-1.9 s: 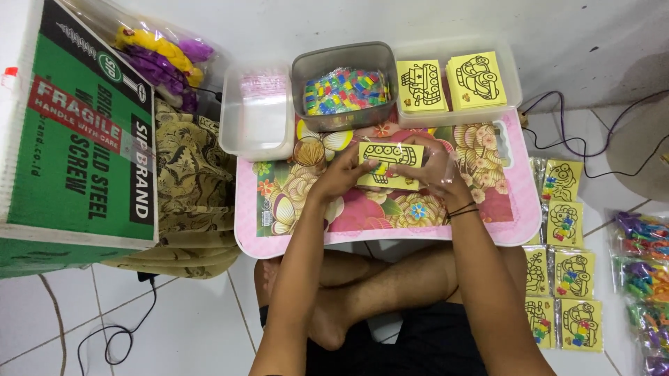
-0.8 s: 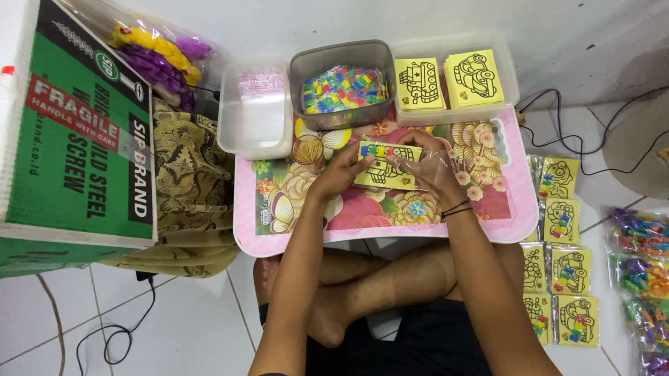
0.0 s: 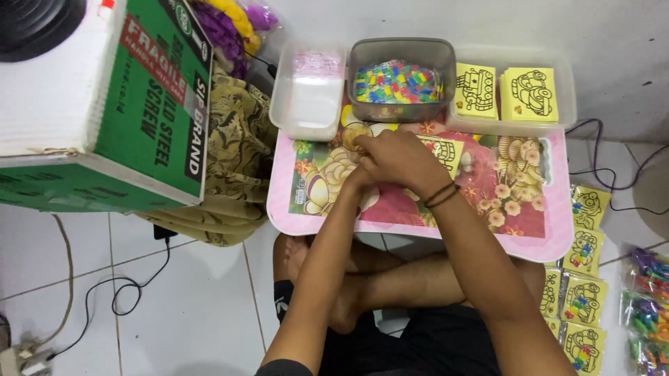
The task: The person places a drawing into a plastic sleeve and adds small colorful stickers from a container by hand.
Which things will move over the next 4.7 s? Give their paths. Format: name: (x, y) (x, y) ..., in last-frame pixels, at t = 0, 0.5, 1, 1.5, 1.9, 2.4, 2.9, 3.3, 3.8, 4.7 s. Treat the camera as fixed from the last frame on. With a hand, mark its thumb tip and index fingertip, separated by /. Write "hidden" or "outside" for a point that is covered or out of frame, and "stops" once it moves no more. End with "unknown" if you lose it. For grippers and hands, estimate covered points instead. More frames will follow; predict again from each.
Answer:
yellow ship drawing in clear sleeve with colorful stickers: (441, 156) (446, 156) (418, 161) (414, 160) (416, 161) (418, 160) (419, 159) (419, 154) (447, 180) (431, 189)
thin wooden toothpick: hidden hidden (410, 126) (474, 168) hidden hidden hidden hidden hidden hidden
left hand: (401, 160)/(406, 139) (401, 163)/(406, 141) (405, 157)/(407, 132) (397, 151)/(399, 135) (398, 153)/(401, 138) (409, 167)/(406, 141) (411, 169)/(409, 141) (413, 165)/(411, 139) (414, 160)/(422, 158) (417, 166)/(420, 153)
right hand: (368, 161)/(366, 149) (362, 152)/(358, 146) (420, 127)/(420, 121) (490, 172)/(491, 168) (438, 172)/(439, 163) (456, 172)/(450, 179) (502, 162)/(437, 159) (457, 167)/(492, 140) (490, 151)/(522, 140) (460, 156)/(461, 154)

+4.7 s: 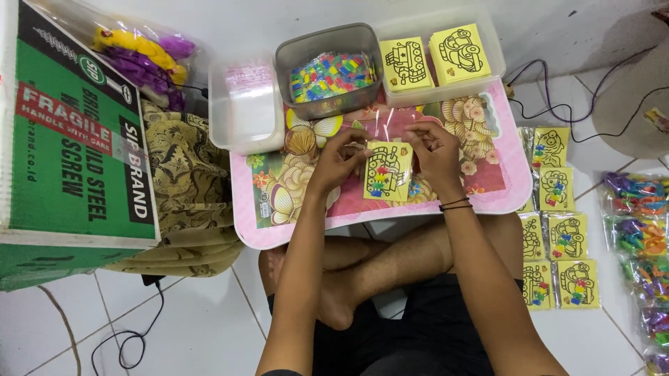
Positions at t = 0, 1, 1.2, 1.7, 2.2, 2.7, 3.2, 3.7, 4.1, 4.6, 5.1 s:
yellow ship drawing in clear sleeve with colorful stickers: (388, 170) (386, 166) (388, 166) (389, 162) (392, 161) (386, 159) (384, 153) (418, 149) (569, 158) (554, 180) (542, 188)
left hand: (369, 151)/(369, 138) (375, 150)/(367, 107) (371, 151)/(358, 111) (368, 148)/(366, 120) (360, 140)/(365, 143) (366, 143)/(360, 141) (361, 143)/(356, 140) (361, 150)/(360, 147) (353, 151)/(354, 151) (343, 150)/(345, 150) (344, 148)/(346, 148)
right hand: (406, 132)/(406, 130) (403, 146)/(407, 126) (399, 143)/(407, 122) (402, 138)/(407, 138) (406, 134)/(416, 148) (402, 139)/(409, 143) (401, 139)/(405, 142) (432, 140)/(434, 146) (595, 149)/(598, 150) (569, 179)/(578, 170) (549, 186)/(560, 182)

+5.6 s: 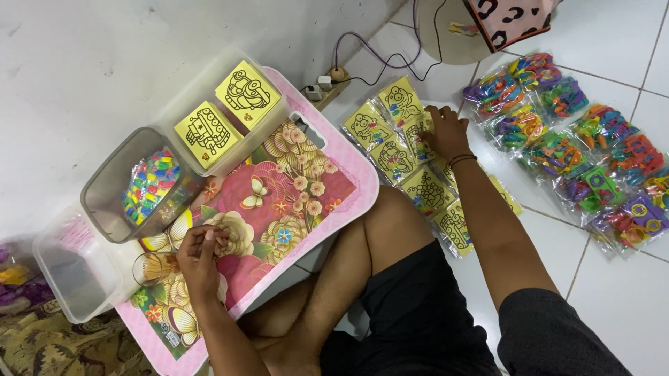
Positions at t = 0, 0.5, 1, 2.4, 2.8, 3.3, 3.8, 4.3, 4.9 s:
clear plastic sleeve: hidden hidden hidden hidden hidden (93, 242) (94, 239) (79, 249) (219, 228)
left hand: (209, 231)/(215, 227) (208, 229)/(214, 228) (209, 229)/(215, 226) (213, 217)/(219, 216) (207, 228)/(212, 223) (221, 227)/(216, 208) (221, 229)/(212, 207) (192, 226)/(215, 225) (201, 225)/(214, 228)
right hand: (422, 131)/(427, 110) (423, 128)/(423, 110) (413, 142)/(407, 126) (341, 88)/(337, 83) (90, 224)/(75, 222) (110, 227)/(108, 225) (107, 223)/(108, 225) (88, 223)/(95, 216) (237, 200)/(231, 199)

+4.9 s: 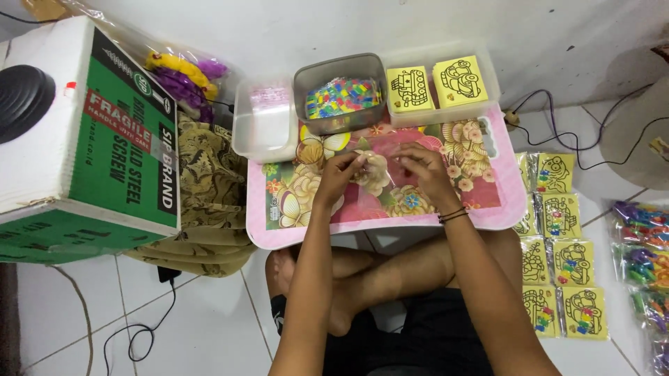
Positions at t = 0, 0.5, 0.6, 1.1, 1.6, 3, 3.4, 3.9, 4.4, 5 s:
yellow ship drawing card: (410, 89) (410, 89) (410, 89) (410, 89) (410, 89) (407, 91) (454, 54) (403, 128) (404, 147) (392, 173)
clear plastic sleeve: (378, 169) (382, 170) (381, 171) (384, 162) (391, 154) (382, 157) (382, 152) (382, 166) (378, 171) (385, 176)
left hand: (365, 158)/(369, 168) (373, 168)/(365, 172) (369, 161)/(368, 171) (372, 166)/(372, 169) (373, 166)/(368, 168) (369, 163)/(368, 166) (371, 164)/(368, 165) (371, 165)/(370, 170) (372, 167)/(371, 175) (372, 174)/(372, 177)
right hand: (401, 159)/(394, 156) (390, 165)/(391, 165) (391, 164)/(390, 164) (392, 161)/(392, 156) (417, 144)/(421, 131) (418, 105)/(413, 93) (481, 53)/(478, 54) (431, 119)/(429, 117) (426, 130)/(420, 129) (405, 173)/(397, 150)

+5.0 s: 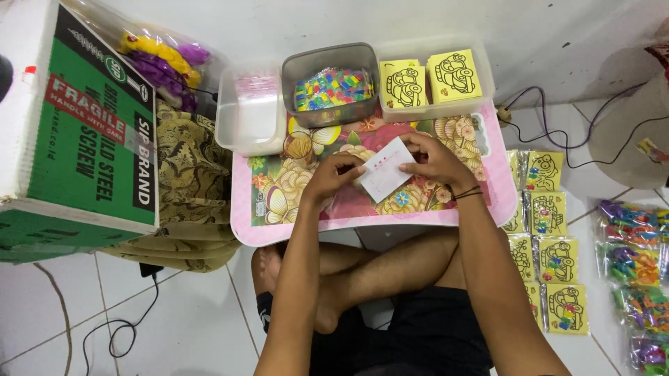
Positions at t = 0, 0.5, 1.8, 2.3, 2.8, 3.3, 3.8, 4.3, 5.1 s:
yellow ship drawing card: (386, 169) (406, 151) (385, 146) (375, 152) (368, 157) (362, 162) (354, 168) (350, 168) (347, 168)
clear plastic sleeve: (378, 172) (365, 166) (379, 150) (385, 151) (382, 153) (377, 157) (367, 162) (363, 162) (358, 164)
left hand: (365, 170)/(365, 173) (322, 143)/(364, 149) (358, 157)/(357, 149) (359, 159)/(356, 151) (358, 158)/(360, 149) (350, 161)/(352, 152) (342, 171)/(341, 158) (340, 171)/(338, 159) (336, 170)/(337, 162)
right hand: (399, 169)/(391, 145) (422, 151)/(424, 146) (414, 136)/(415, 130) (402, 154)/(403, 141) (403, 156)/(399, 142) (431, 123)/(421, 135) (432, 118)/(423, 126) (359, 89)/(349, 87) (296, 126)/(297, 125)

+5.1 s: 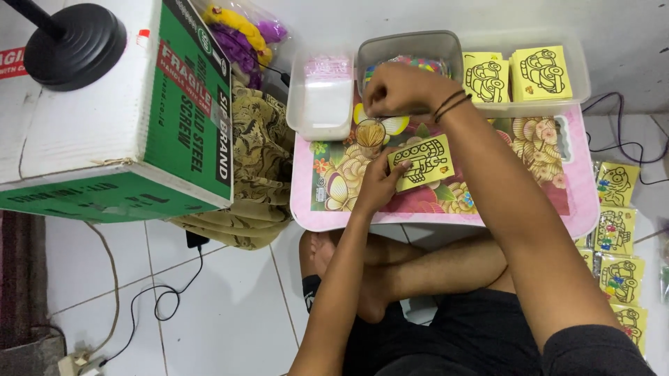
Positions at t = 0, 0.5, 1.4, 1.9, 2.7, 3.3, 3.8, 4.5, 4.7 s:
thin wooden toothpick: hidden hidden (429, 117) (498, 147) hidden hidden hidden hidden hidden
left hand: (406, 163)/(407, 155) (406, 163)/(407, 155) (406, 163)/(404, 151) (405, 165)/(405, 157) (406, 171)/(404, 160) (405, 169)/(403, 162) (401, 165)/(404, 154) (389, 161)/(397, 174) (403, 168)/(403, 174)
right hand: (375, 113)/(373, 112) (388, 138)/(385, 140) (444, 108)/(442, 106) (507, 150)/(508, 143) (437, 166)/(443, 142) (441, 169)/(441, 163) (455, 159)/(458, 148) (455, 164)/(456, 143) (455, 170)/(457, 141)

